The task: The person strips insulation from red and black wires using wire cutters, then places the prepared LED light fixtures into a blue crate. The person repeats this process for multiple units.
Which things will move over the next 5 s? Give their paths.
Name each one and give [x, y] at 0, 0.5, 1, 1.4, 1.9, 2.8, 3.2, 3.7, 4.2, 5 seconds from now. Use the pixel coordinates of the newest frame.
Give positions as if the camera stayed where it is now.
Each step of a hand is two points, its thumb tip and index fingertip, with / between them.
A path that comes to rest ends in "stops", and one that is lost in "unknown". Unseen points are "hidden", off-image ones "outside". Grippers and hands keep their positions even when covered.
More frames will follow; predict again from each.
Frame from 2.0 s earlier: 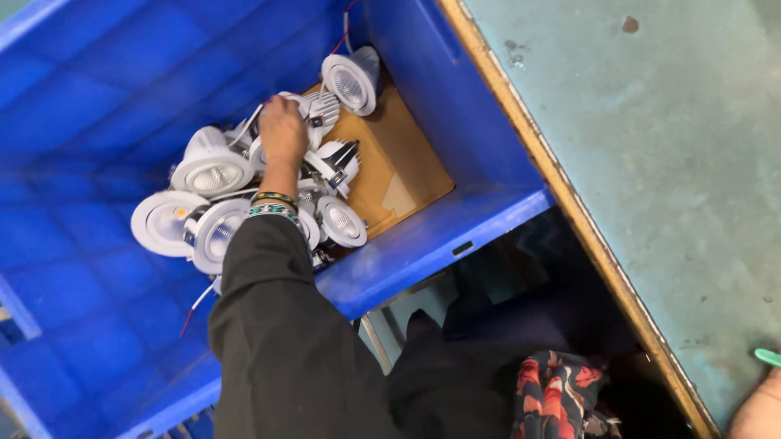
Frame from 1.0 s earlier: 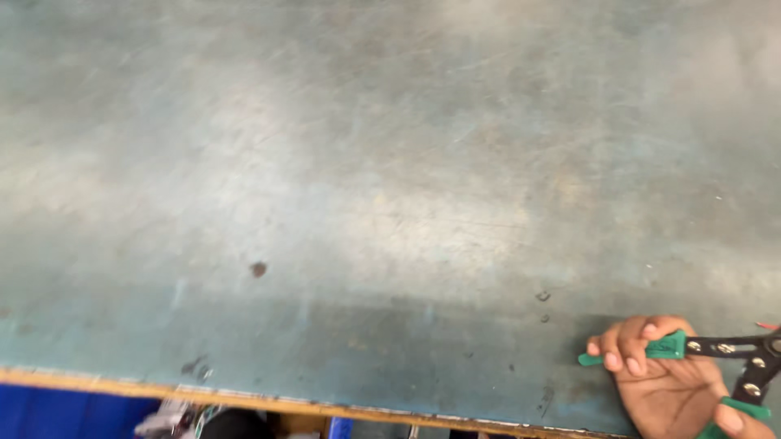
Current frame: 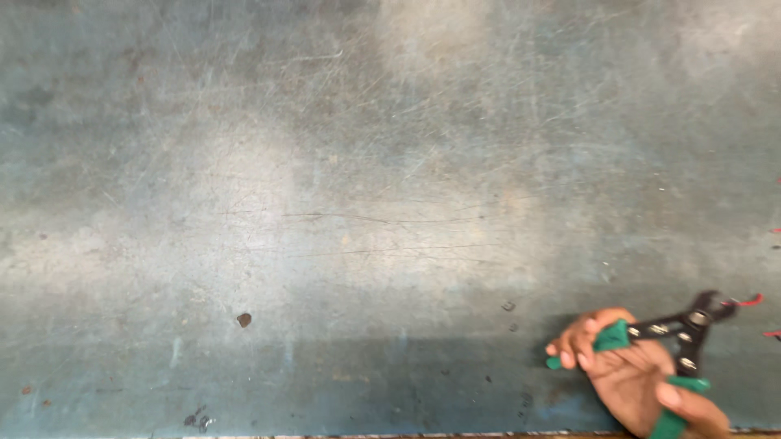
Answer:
green-handled wire stripper: [665, 344] [700, 413] outside outside outside outside outside outside outside outside
white LED downlight with cable: hidden outside outside [679, 228] [724, 319] [695, 348] stops
left hand: [225, 364]/[218, 358] outside outside [688, 215]/[680, 200] [764, 328]/outside outside outside outside outside outside
right hand: [663, 386]/[592, 329] outside/[615, 383] outside outside outside outside outside outside outside outside

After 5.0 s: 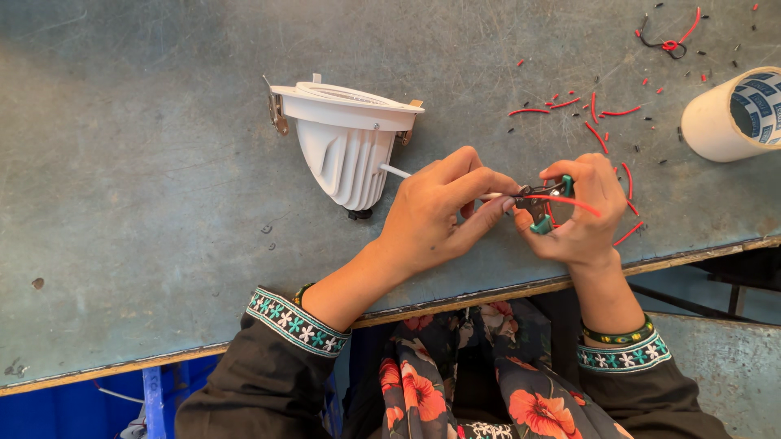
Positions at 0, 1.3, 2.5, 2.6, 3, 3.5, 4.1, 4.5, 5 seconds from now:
green-handled wire stripper: [544, 201] [546, 153] [529, 190] [528, 191] [529, 196] stops
white LED downlight with cable: [347, 144] [335, 156] [353, 148] stops
left hand: [509, 206]/[511, 190] [494, 192]/[496, 178] [491, 190]/[498, 182] [491, 192]/[499, 183] [490, 195]/[500, 188] stops
right hand: [514, 204]/[551, 175] [519, 187]/[505, 130] [494, 191]/[536, 156] [490, 191]/[533, 159] [485, 195]/[532, 163] [488, 194]/[531, 174] [493, 198]/[533, 166] [494, 197]/[535, 168] [502, 192]/[534, 173]

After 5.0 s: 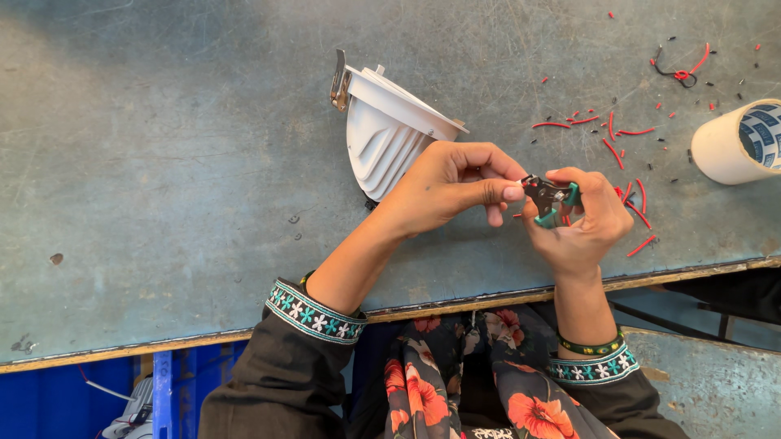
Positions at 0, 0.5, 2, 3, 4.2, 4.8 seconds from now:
green-handled wire stripper: [552, 199] [539, 197] [558, 194] [561, 190] [623, 197] [564, 182]
left hand: [516, 188]/[524, 186] [526, 177]/[524, 174] [522, 179]/[523, 187] [527, 179]/[527, 183] [532, 178]/[528, 165] [537, 180]/[535, 169]
right hand: [522, 191]/[554, 175] [505, 208]/[521, 187] [530, 190]/[572, 157] [543, 183]/[566, 170] [599, 224]/[574, 188] [527, 189]/[573, 154]

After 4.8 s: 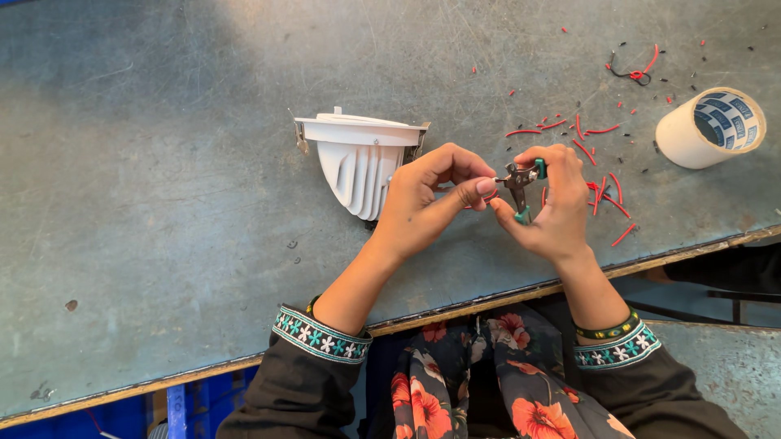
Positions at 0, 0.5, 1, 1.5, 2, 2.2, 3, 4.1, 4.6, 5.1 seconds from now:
left hand: [489, 186]/[488, 176] [486, 185]/[489, 182] [481, 182]/[484, 179] [482, 182]/[483, 180] [483, 182]/[485, 179] [484, 181]/[485, 179] [480, 176]/[455, 161] [486, 185]/[458, 166] [490, 195]/[467, 176] [492, 207]/[472, 184]
right hand: [491, 197]/[524, 160] [490, 197]/[520, 157] [491, 195]/[523, 157] [489, 210]/[511, 164] [488, 211]/[511, 165] [487, 211]/[508, 165] [495, 189]/[551, 160] [509, 187]/[518, 149] [514, 189]/[519, 153] [517, 206]/[511, 170]

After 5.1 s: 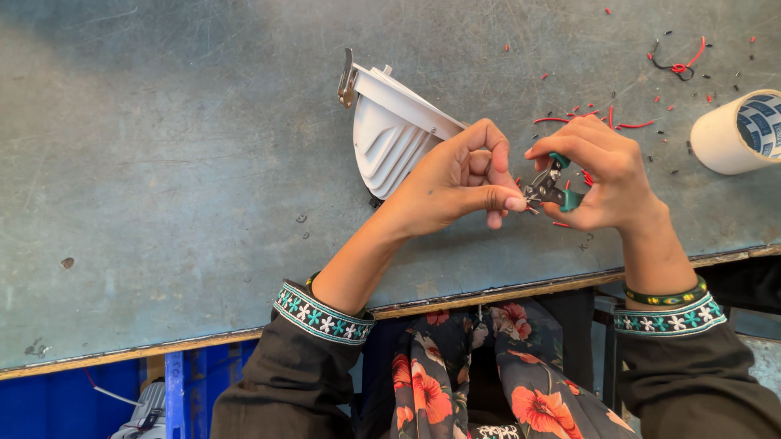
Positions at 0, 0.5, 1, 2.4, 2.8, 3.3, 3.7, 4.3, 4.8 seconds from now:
green-handled wire stripper: [552, 185] [552, 185] [555, 178] [640, 186] [689, 201] [777, 163] outside outside outside
white LED downlight with cable: [395, 132] [395, 132] [392, 126] [390, 134] [381, 125] [394, 98] outside outside outside
left hand: [517, 193]/[497, 167] [517, 197]/[497, 172] [523, 193]/[519, 194] [496, 163]/[506, 178] [505, 185]/[510, 139] [391, 86]/[385, 43] outside outside outside
right hand: [539, 195]/[538, 156] [535, 185]/[543, 156] [530, 179]/[547, 156] [614, 220]/[601, 195] [640, 225]/[644, 194] [737, 173]/[757, 140] [779, 171]/[780, 126] [732, 211]/[739, 174] [764, 191]/[767, 151]

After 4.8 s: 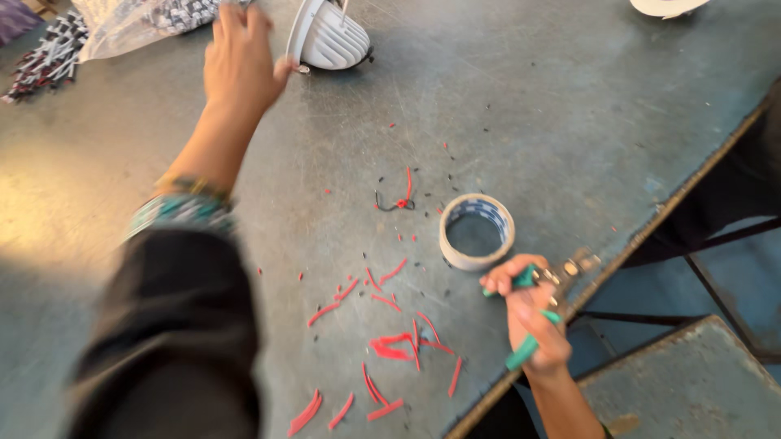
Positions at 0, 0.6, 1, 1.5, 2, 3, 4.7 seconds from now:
green-handled wire stripper: [552, 288] [534, 304] [582, 340] [544, 337] [521, 331] [342, 419] hidden
left hand: [294, 66]/[267, 27] outside outside outside outside outside outside
right hand: [525, 315]/[513, 269] [507, 331]/[498, 281] [546, 361]/[543, 299] [547, 345]/[537, 317] [503, 299]/[492, 275] outside/[308, 423] unknown

